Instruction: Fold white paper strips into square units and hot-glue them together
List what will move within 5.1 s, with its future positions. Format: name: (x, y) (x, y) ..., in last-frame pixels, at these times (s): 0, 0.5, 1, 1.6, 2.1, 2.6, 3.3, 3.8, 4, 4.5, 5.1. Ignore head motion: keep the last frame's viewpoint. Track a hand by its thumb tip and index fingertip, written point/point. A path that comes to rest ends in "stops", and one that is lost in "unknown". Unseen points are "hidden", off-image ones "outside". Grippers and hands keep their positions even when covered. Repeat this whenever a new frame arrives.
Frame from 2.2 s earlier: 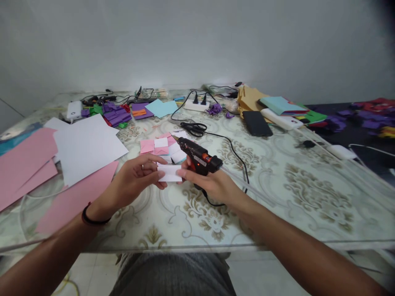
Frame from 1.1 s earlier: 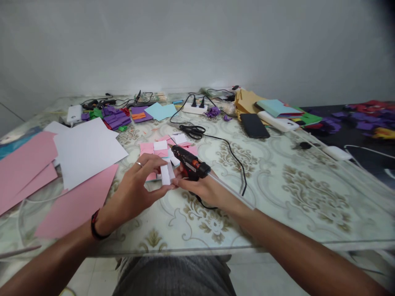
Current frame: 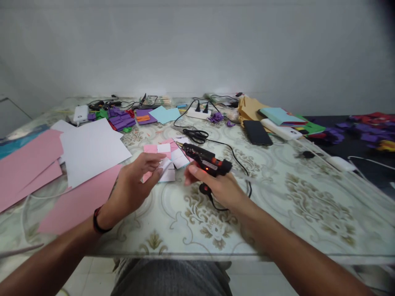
black hot glue gun: (206, 160) (217, 167) (206, 176) (202, 179) (204, 176) (205, 170) (203, 173) (210, 158) (211, 161) (216, 163) (216, 163)
folded white paper strip: (164, 166) (166, 173) (167, 176) (167, 176) (169, 176) (168, 173) (168, 174) (168, 171) (169, 173) (178, 178) (178, 186)
left hand: (161, 170)/(162, 160) (163, 180)/(168, 167) (162, 179)/(170, 171) (162, 180)/(171, 171) (161, 178)/(171, 171) (161, 177)/(170, 171) (160, 175)/(169, 169) (160, 175)/(168, 170) (163, 180)/(170, 173) (173, 194)/(185, 184) (170, 185)/(187, 174)
right hand: (188, 166)/(187, 177) (207, 182)/(204, 180) (190, 183)/(204, 186) (192, 186)/(204, 190) (193, 182)/(204, 186) (197, 175)/(209, 181) (190, 180)/(206, 182) (213, 168)/(214, 164) (221, 167)/(220, 158) (181, 186)/(176, 173) (184, 177)/(182, 179)

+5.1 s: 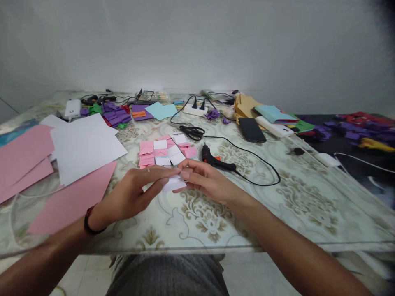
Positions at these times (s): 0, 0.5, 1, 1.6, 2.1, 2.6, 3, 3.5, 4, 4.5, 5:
folded white paper strip: (175, 183) (170, 182) (171, 189) (168, 196) (166, 194) (168, 192) (167, 195) (168, 194) (169, 189) (168, 186) (168, 194)
left hand: (167, 181)/(184, 171) (167, 179)/(169, 177) (166, 184)/(168, 190) (164, 191)/(163, 197) (162, 188)/(165, 192) (160, 186)/(164, 189) (165, 191)/(162, 195) (165, 189)/(167, 193) (165, 182)/(162, 186) (162, 179)/(160, 183) (164, 191)/(163, 194)
right hand: (180, 173)/(179, 175) (174, 179)/(177, 179) (173, 186)/(172, 187) (172, 195)/(171, 193) (171, 192)/(169, 192) (174, 189)/(170, 187) (171, 192)/(169, 195) (174, 190)/(172, 195) (174, 185)/(178, 189) (175, 182)/(177, 185) (177, 191)/(176, 195)

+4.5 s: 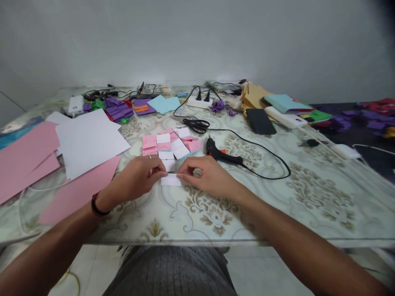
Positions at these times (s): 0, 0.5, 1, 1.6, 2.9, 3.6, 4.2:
folded white paper strip: (171, 179) (172, 188) (173, 181) (174, 180) (177, 179) (176, 180) (175, 175)
left hand: (165, 172)/(163, 177) (167, 185)/(166, 188) (167, 178)/(166, 181) (169, 174)/(168, 180) (175, 190)/(187, 166) (173, 189)/(177, 173) (171, 186)/(173, 168)
right hand: (178, 176)/(181, 179) (181, 185)/(179, 188) (179, 179)/(181, 181) (180, 177)/(182, 179) (182, 177)/(182, 183) (181, 178)/(179, 180) (181, 175)/(183, 178)

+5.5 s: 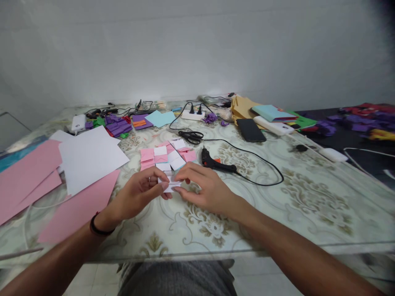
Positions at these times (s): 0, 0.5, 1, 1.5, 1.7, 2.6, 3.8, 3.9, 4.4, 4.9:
black hot glue gun: (211, 162) (211, 162) (211, 162) (211, 162) (211, 162) (211, 162) (211, 162) (208, 162) (219, 151) (186, 180)
folded white paper strip: (172, 185) (170, 176) (172, 185) (173, 192) (170, 199) (170, 180) (169, 187) (168, 186) (161, 169) (155, 164)
pink and white paper square grid: (155, 162) (155, 162) (155, 162) (155, 162) (155, 162) (154, 177) (159, 207) stops
left hand: (169, 183)/(168, 185) (169, 185)/(165, 183) (173, 188)/(162, 185) (175, 189)/(164, 185) (176, 192)/(166, 187) (146, 172)/(152, 174) (162, 193)/(162, 196) (163, 191)/(161, 196) (159, 172)/(155, 177) (156, 167)/(151, 173)
right hand: (176, 187)/(174, 185) (178, 181)/(180, 178) (166, 203)/(165, 176) (164, 211)/(162, 182) (168, 202)/(165, 192) (179, 177)/(178, 177) (177, 184)/(176, 181) (198, 164)/(197, 161) (220, 160)/(219, 155) (182, 190)/(187, 187)

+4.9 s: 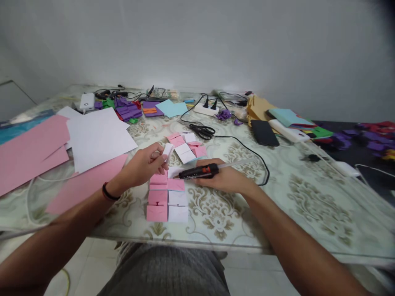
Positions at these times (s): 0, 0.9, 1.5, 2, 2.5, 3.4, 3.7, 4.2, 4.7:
black hot glue gun: (200, 172) (194, 172) (198, 172) (203, 170) (208, 171) (210, 173) (202, 173) (195, 174) (195, 175)
right hand: (192, 181)/(197, 179) (189, 181)/(195, 182) (193, 182)/(196, 181) (197, 181)/(196, 179) (203, 181)/(203, 181) (203, 186)/(199, 182) (193, 184)/(194, 181) (188, 184)/(194, 182) (189, 184)/(191, 183)

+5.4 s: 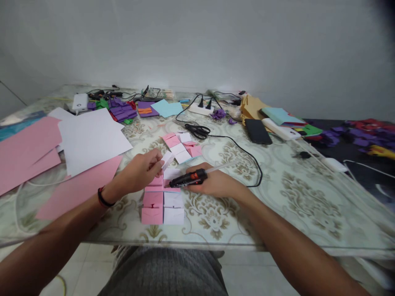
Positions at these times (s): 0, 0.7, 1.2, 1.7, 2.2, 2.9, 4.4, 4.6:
black hot glue gun: (190, 178) (196, 178) (200, 177) (203, 175) (203, 175) (195, 176) (198, 175) (197, 173)
right hand: (184, 189)/(187, 187) (192, 189)/(199, 188) (198, 188)/(199, 188) (197, 188)/(195, 185) (197, 187)/(198, 185) (187, 187)/(196, 183) (192, 186)/(190, 184) (191, 185)/(189, 182)

